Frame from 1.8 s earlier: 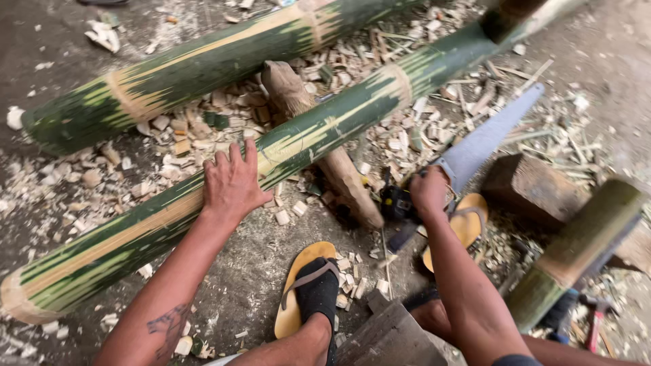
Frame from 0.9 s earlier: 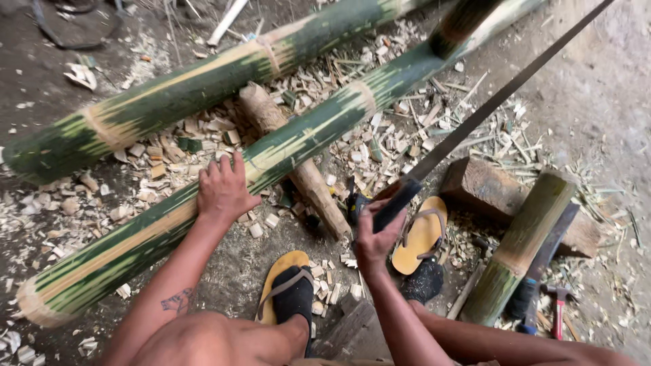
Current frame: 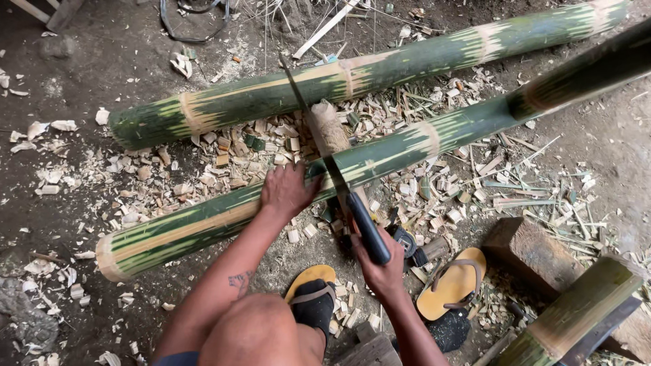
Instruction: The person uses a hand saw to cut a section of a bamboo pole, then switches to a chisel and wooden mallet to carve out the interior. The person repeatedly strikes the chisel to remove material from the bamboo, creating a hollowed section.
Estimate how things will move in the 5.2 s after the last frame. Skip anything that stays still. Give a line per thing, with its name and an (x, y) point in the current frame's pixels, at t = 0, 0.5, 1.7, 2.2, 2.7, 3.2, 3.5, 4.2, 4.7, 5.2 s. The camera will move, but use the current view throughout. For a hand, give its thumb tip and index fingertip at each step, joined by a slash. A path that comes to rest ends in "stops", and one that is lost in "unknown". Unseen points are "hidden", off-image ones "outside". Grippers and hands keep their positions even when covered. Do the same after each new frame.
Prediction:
hand saw: (331, 165) (327, 162) (325, 166) (321, 154) (311, 133) (358, 237) (317, 131) (352, 212) (342, 190) (337, 189)
green bamboo pole with side post: (387, 153) (384, 151) (382, 149) (383, 148) (374, 140) (385, 148) (384, 148) (387, 146) (388, 152) (385, 161)
left hand: (326, 173)/(301, 166) (325, 170)/(302, 176) (321, 174)/(296, 174) (317, 171)/(291, 179) (308, 198)/(290, 149) (309, 208)/(288, 172) (306, 209)/(286, 177) (309, 207)/(292, 172) stops
right hand: (352, 241)/(358, 241) (343, 246)/(349, 242) (348, 259)/(349, 254) (343, 243)/(350, 242) (340, 207)/(344, 212) (389, 313)/(388, 292) (339, 208)/(349, 211) (375, 293)/(378, 289) (370, 274)/(371, 260) (366, 266)/(366, 257)

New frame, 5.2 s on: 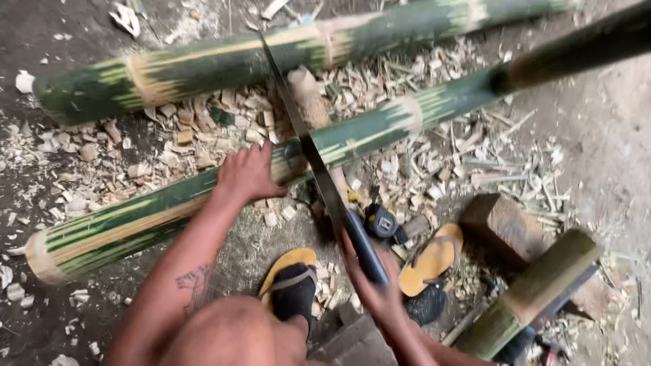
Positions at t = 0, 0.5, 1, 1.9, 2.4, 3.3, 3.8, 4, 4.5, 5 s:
hand saw: (318, 168) (311, 115) (299, 94) (316, 139) (493, 188) (471, 166) stops
wooden log mallet: (316, 117) (316, 117) (316, 117) (316, 117) (316, 117) (324, 107) (420, 209) (399, 146) (347, 96) (347, 96)
chisel with wooden handle: (404, 233) (404, 233) (404, 233) (404, 233) (404, 233) (404, 233) (404, 233) (404, 233) (404, 233) (393, 241)
green bamboo pole with side post: (368, 131) (375, 111) (373, 109) (377, 120) (376, 118) (379, 111) (360, 121) (349, 138) (327, 139) (334, 138)
left hand: (284, 184)/(264, 143) (290, 187)/(265, 142) (287, 183)/(260, 148) (288, 181)/(263, 136) (290, 178)/(269, 149) (288, 186)/(273, 130) (274, 185)/(261, 138) (272, 194)/(258, 145) (265, 198)/(249, 149) (274, 194)/(256, 148)
right hand: (352, 249)/(350, 239) (340, 220)/(348, 215) (329, 196)/(334, 197) (338, 228)/(341, 206) (409, 233)/(413, 242) (334, 205)/(360, 182) (468, 281)/(479, 232) (416, 233)/(442, 200) (404, 158)/(428, 146) (396, 232)/(407, 238)

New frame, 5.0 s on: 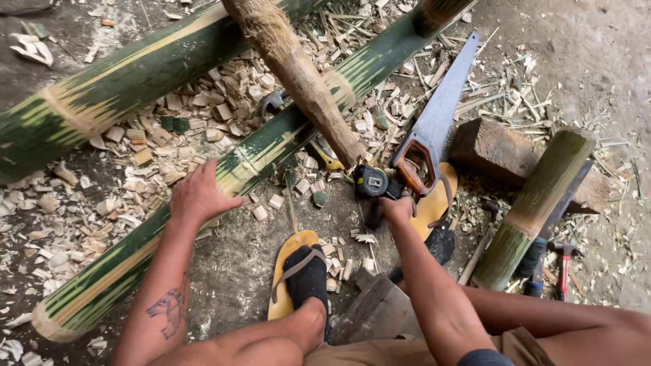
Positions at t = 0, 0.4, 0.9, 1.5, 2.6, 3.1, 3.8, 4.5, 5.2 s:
wooden log mallet: (297, 76) (297, 76) (297, 76) (297, 76) (297, 76) (297, 76) (297, 76) (297, 76) (271, 152)
chisel with wooden handle: (377, 211) (356, 248) (215, 260) (265, 218) (175, 255) (189, 235) (205, 209) (207, 213) (129, 257)
green bamboo pole with side post: (290, 127) (256, 166) (261, 167) (291, 165) (211, 205) (214, 201) (216, 189) (248, 182) (248, 182)
left hand: (247, 202)/(213, 162) (246, 205)/(215, 162) (235, 213)/(213, 172) (242, 204)/(211, 169) (217, 226)/(177, 191) (228, 214)/(188, 174) (209, 238)/(170, 192) (233, 147)/(211, 152) (169, 181)/(164, 185)
right hand: (382, 201)/(395, 204) (359, 219)/(369, 216) (255, 211)/(264, 191) (263, 183)/(259, 159) (248, 203)/(243, 184) (257, 196)/(253, 196) (268, 193)/(263, 191) (263, 196)/(255, 187) (288, 189)/(302, 139)

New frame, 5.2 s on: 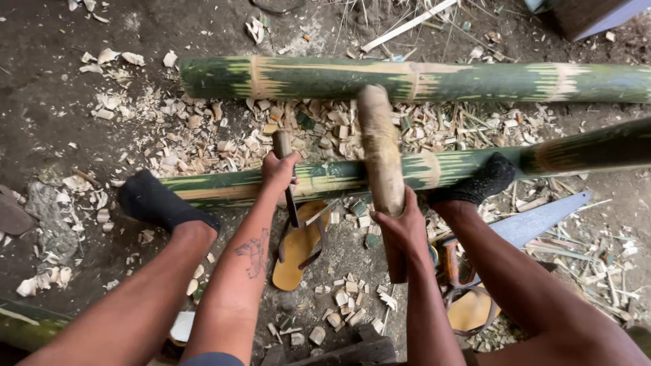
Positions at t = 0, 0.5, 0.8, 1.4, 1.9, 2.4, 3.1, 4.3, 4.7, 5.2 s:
wooden log mallet: (384, 178) (369, 187) (366, 179) (328, 180) (310, 229) (316, 284) stops
chisel with wooden handle: (286, 173) (291, 166) (305, 177) (360, 245) stops
yellow and black claw hammer: (403, 209) (403, 209) (403, 209) (403, 209) (403, 209) (396, 195) (398, 207) (384, 184) (430, 228) (428, 291)
green bamboo pole with side post: (407, 171) (407, 171) (407, 171) (407, 171) (407, 171) (398, 159) (410, 144) (407, 165) (404, 169) (402, 169)
left hand: (300, 157)/(293, 158) (302, 151)/(297, 153) (318, 167)/(306, 161) (312, 239)/(299, 235) (275, 181)/(274, 169) (276, 207)/(273, 156) (275, 194)/(278, 144) (286, 208)/(284, 159) stops
right hand: (377, 213)/(409, 185) (356, 236)/(393, 202) (356, 221)/(390, 185) (352, 249)/(370, 211) (354, 270)/(357, 239) (393, 214)/(409, 200) (420, 233)/(426, 239) (377, 218)/(382, 221) (413, 237)/(420, 239) (378, 248)/(393, 237)

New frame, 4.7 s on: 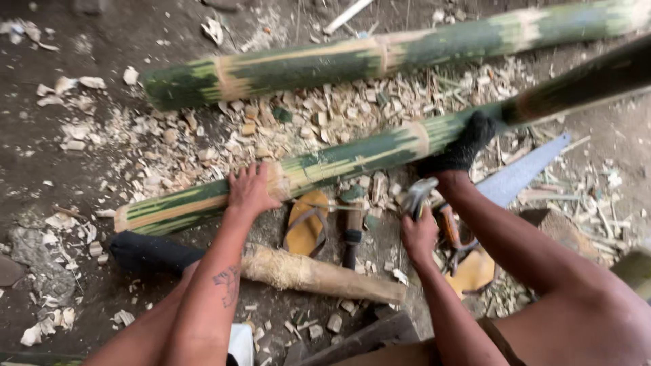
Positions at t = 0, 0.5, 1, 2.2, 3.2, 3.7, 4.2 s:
wooden log mallet: (320, 277) (320, 277) (320, 277) (320, 277) (320, 277) (311, 266) (365, 191)
chisel with wooden handle: (353, 236) (353, 236) (353, 236) (353, 236) (337, 203) (279, 185) (238, 118)
yellow and black claw hammer: (417, 203) (420, 259) stops
left hand: (277, 210)/(261, 165) (273, 211)/(262, 161) (271, 207)/(261, 159) (284, 211)/(269, 172) (353, 208)/(337, 187) (291, 168)/(277, 165) (248, 98)/(250, 101)
right hand: (402, 215)/(409, 216) (371, 232)/(383, 218) (359, 221)/(372, 213) (371, 178)/(380, 180) (355, 211)/(373, 181) (335, 295)/(336, 264) (367, 237)/(382, 200)

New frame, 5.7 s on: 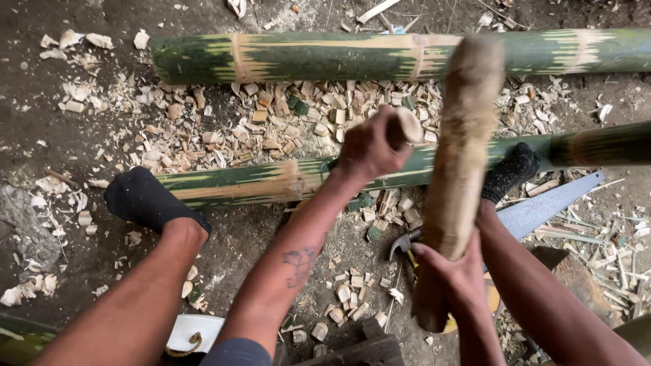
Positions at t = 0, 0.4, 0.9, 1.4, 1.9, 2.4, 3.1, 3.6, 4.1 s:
wooden log mallet: (458, 183) (500, 182) (498, 179) (497, 177) (490, 172) (505, 197) outside outside (634, 213)
chisel with wooden handle: (378, 140) (419, 168) (412, 167) (411, 166) (396, 145) (388, 157) (388, 151) (376, 151) (377, 147)
left hand: (408, 141)/(395, 121) (448, 164)/(450, 157) (443, 159)/(443, 153) (443, 159)/(442, 147) (434, 130)/(426, 124) (429, 143)/(420, 141) (422, 147)/(413, 139) (410, 150)/(402, 137) (407, 143)/(401, 131)
right hand: (418, 253)/(452, 228) (453, 256)/(485, 229) (453, 253)/(483, 227) (451, 252)/(481, 227) (446, 263)/(502, 224) (468, 270)/(498, 230) (442, 204)/(461, 179) (439, 207)/(461, 185) (433, 233)/(461, 204)

